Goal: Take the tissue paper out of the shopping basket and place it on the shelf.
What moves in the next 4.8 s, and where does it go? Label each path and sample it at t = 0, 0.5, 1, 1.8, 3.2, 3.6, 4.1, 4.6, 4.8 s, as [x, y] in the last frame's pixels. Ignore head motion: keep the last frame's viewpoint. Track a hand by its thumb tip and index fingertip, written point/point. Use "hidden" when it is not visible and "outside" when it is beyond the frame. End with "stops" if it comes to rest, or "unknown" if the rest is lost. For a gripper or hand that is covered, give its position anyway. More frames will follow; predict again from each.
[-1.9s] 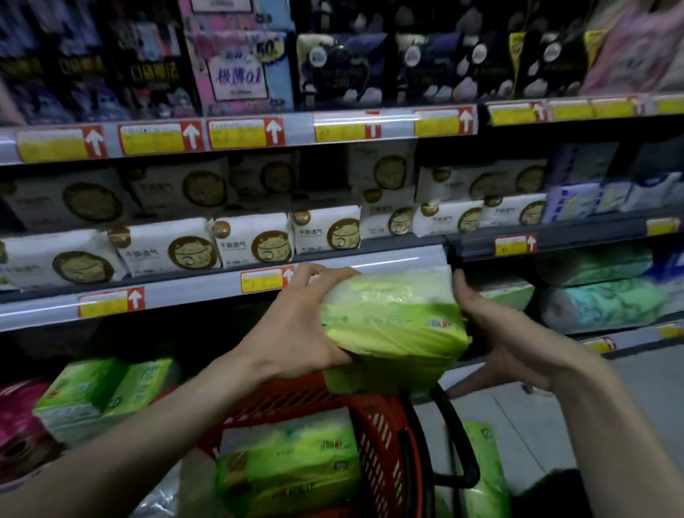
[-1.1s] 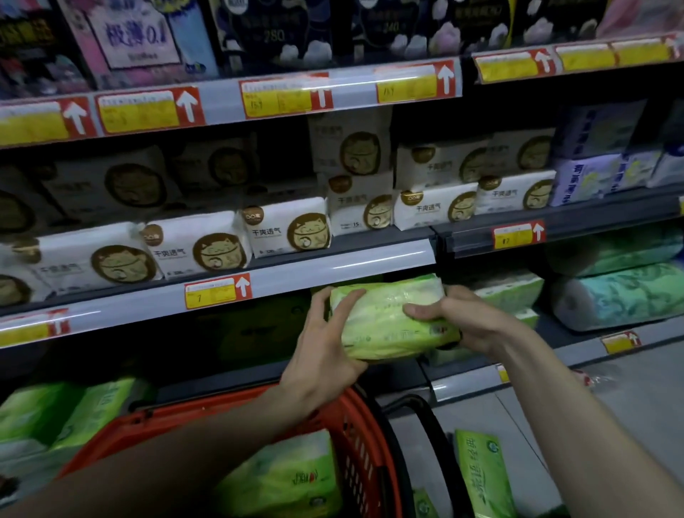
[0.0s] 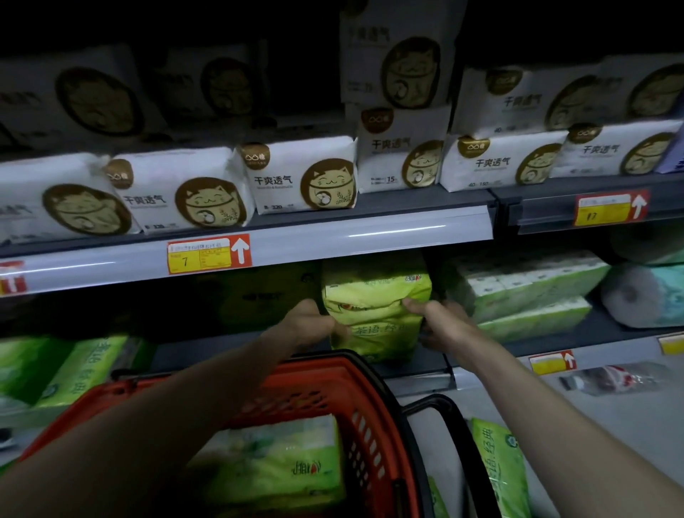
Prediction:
yellow-green soft tissue pack: [376, 308] [386, 302] [391, 301] [342, 311] stops
red shopping basket: [251, 449] [251, 449] [251, 449] outside [264, 501] stops
large green tissue pack with gold label: [273, 467] [273, 467] [273, 467] [273, 467] [251, 472] [257, 473] [259, 482] [200, 417] [207, 399]
left hand: [358, 336]/[336, 325] [360, 342]/[357, 329] [368, 338]/[344, 345] [126, 473]/[152, 426] [200, 490]/[214, 430] outside/[226, 428] [192, 515]/[219, 437] [50, 514]/[124, 362] [56, 496]/[92, 350]
right hand: [398, 297]/[421, 307] [383, 323]/[390, 322] [392, 317]/[410, 335] [226, 448]/[246, 419] [285, 498]/[285, 416] [307, 515]/[290, 431] outside/[293, 447] [254, 507]/[242, 359] [275, 466]/[254, 330]

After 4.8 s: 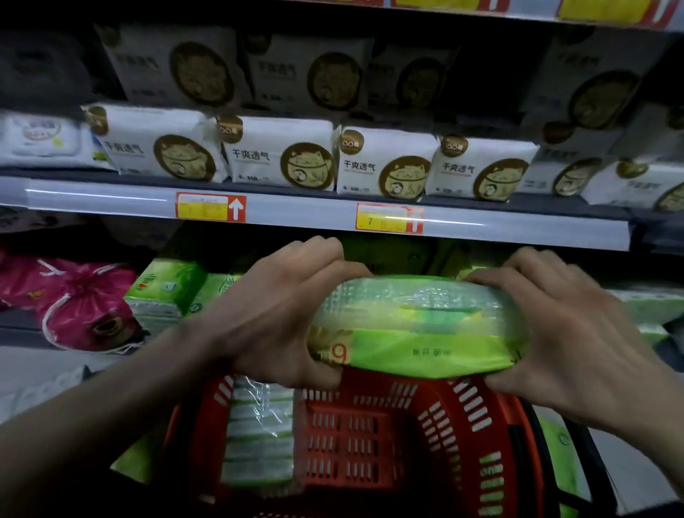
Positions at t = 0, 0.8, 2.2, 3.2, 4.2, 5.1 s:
red shopping basket: [358, 443] [358, 443] [358, 443] [358, 443] [371, 429] [385, 374]
large green tissue pack with gold label: [417, 326] [372, 286] [374, 295] [377, 294] [373, 284] [373, 284]
left hand: [339, 364]/[359, 271] [331, 303]/[338, 247] [322, 302]/[316, 301] [330, 307]/[332, 285] [391, 341]/[400, 298] outside
right hand: [488, 379]/[476, 280] [425, 316]/[416, 257] [392, 324]/[402, 331] [399, 312]/[395, 302] [452, 358]/[446, 357] outside

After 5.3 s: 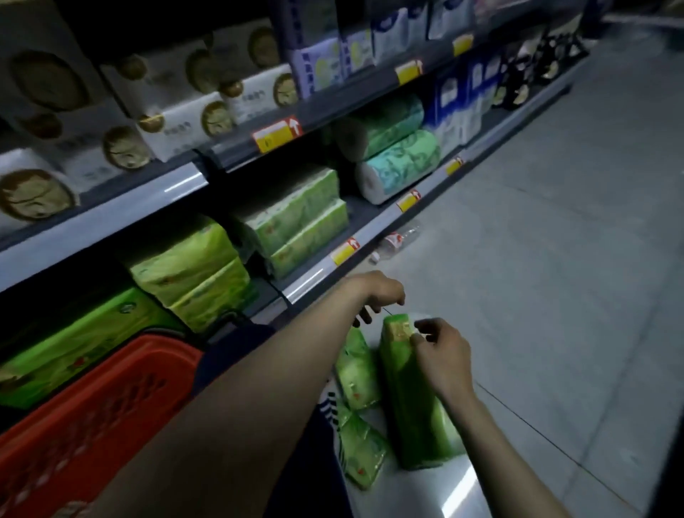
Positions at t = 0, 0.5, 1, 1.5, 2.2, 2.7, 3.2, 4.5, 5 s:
large green tissue pack with gold label: [417, 395] [422, 370] [450, 354] [122, 189] outside outside outside outside outside
left hand: [403, 298]/[384, 295] [415, 342]/[407, 351] [445, 302]/[432, 269] [129, 183]/[94, 116] outside outside outside outside outside
right hand: [413, 338]/[414, 326] [398, 398]/[455, 360] [444, 378]/[517, 328] [266, 291]/[354, 113] outside outside/[8, 314] [42, 391]/[86, 386] [15, 345]/[93, 290] [60, 340]/[83, 298]

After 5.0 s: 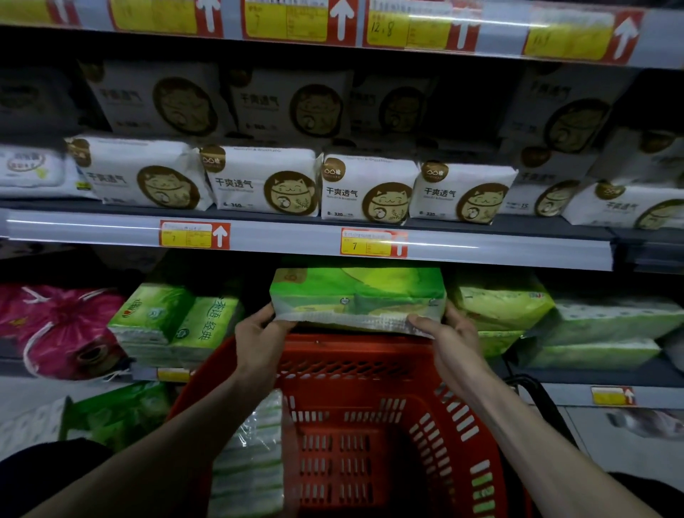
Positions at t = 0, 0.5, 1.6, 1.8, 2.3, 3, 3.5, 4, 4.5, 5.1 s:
large green tissue pack with gold label: [358, 298] [383, 290] [374, 288] [374, 286] [339, 280] stops
green and white pocket tissue multipack: [251, 457] [251, 457] [251, 457] [251, 457] [251, 457] [257, 445] [308, 438] [316, 440] [333, 378] [347, 335]
left hand: [298, 325]/[302, 304] [319, 314]/[306, 281] [331, 312]/[334, 281] [332, 304]/[337, 280] [305, 323]/[316, 311] [245, 407]/[249, 388] [293, 375]/[292, 381] [298, 373]/[302, 386] [254, 318]/[260, 326] [258, 291]/[275, 304]
right hand: [403, 317]/[421, 289] [429, 295]/[437, 288] [412, 304]/[415, 281] [409, 314]/[414, 278] [389, 340]/[392, 315] [326, 452]/[323, 429] [294, 456]/[313, 419] [320, 454]/[345, 418] [415, 361]/[399, 390] [444, 337]/[448, 316]

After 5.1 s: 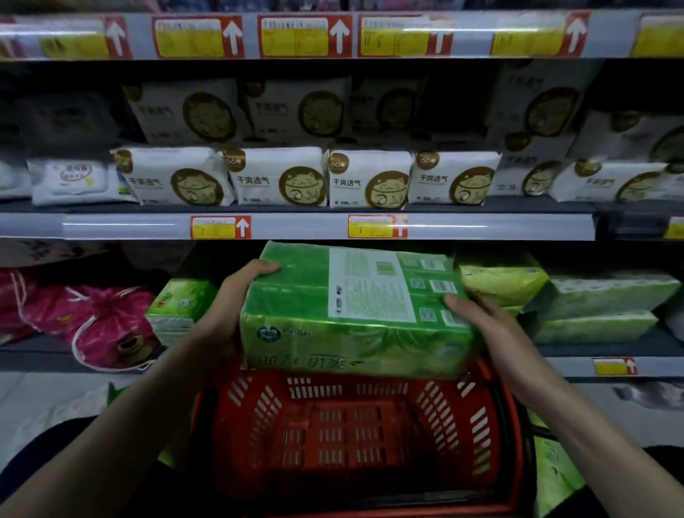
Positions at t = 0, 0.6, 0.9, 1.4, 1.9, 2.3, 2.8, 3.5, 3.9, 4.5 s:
green and white pocket tissue multipack: [358, 310] [393, 338] [400, 317] [446, 308] [565, 348] [644, 337] [614, 325] [580, 299] [585, 293] [592, 287]
left hand: [281, 267]/[295, 278] [329, 273]/[340, 297] [325, 289]/[335, 299] [377, 321]/[401, 331] [561, 324]/[532, 355] [662, 312]/[638, 337] [627, 313]/[619, 330] [562, 292]/[549, 300] [575, 304]/[571, 302] [579, 283]/[585, 293]
right hand: [439, 294]/[446, 284] [341, 381]/[361, 294] [422, 286]/[469, 272] [522, 294]/[514, 299] outside/[667, 354] outside outside [650, 297]/[616, 297] [626, 281]/[592, 294] [597, 284]/[570, 303]

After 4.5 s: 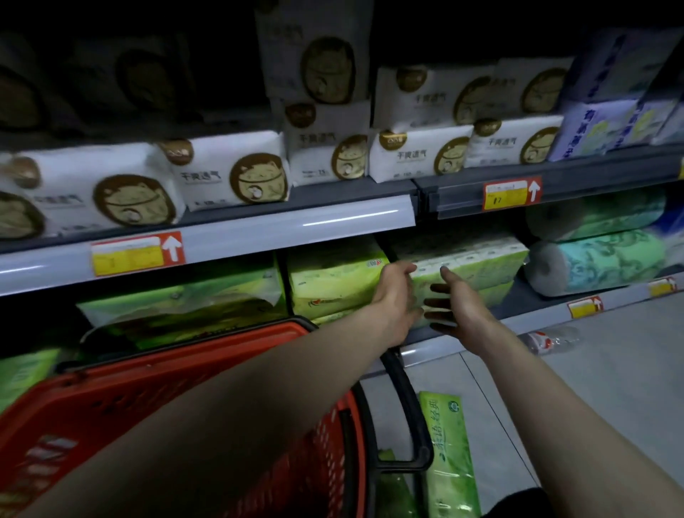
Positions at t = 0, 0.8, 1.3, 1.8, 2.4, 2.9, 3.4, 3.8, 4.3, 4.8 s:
slim green pocket tissue pack: [393, 488] [393, 488] [398, 507] [406, 507] [564, 420] [406, 331] outside outside outside outside
left hand: [414, 274]/[424, 283] [485, 403]/[508, 416] unknown
right hand: [440, 268]/[424, 290] [472, 362]/[468, 364] [407, 489]/[411, 508] [419, 508]/[417, 513] [565, 418]/[563, 426] [430, 262]/[438, 243] outside outside outside outside/[15, 364]

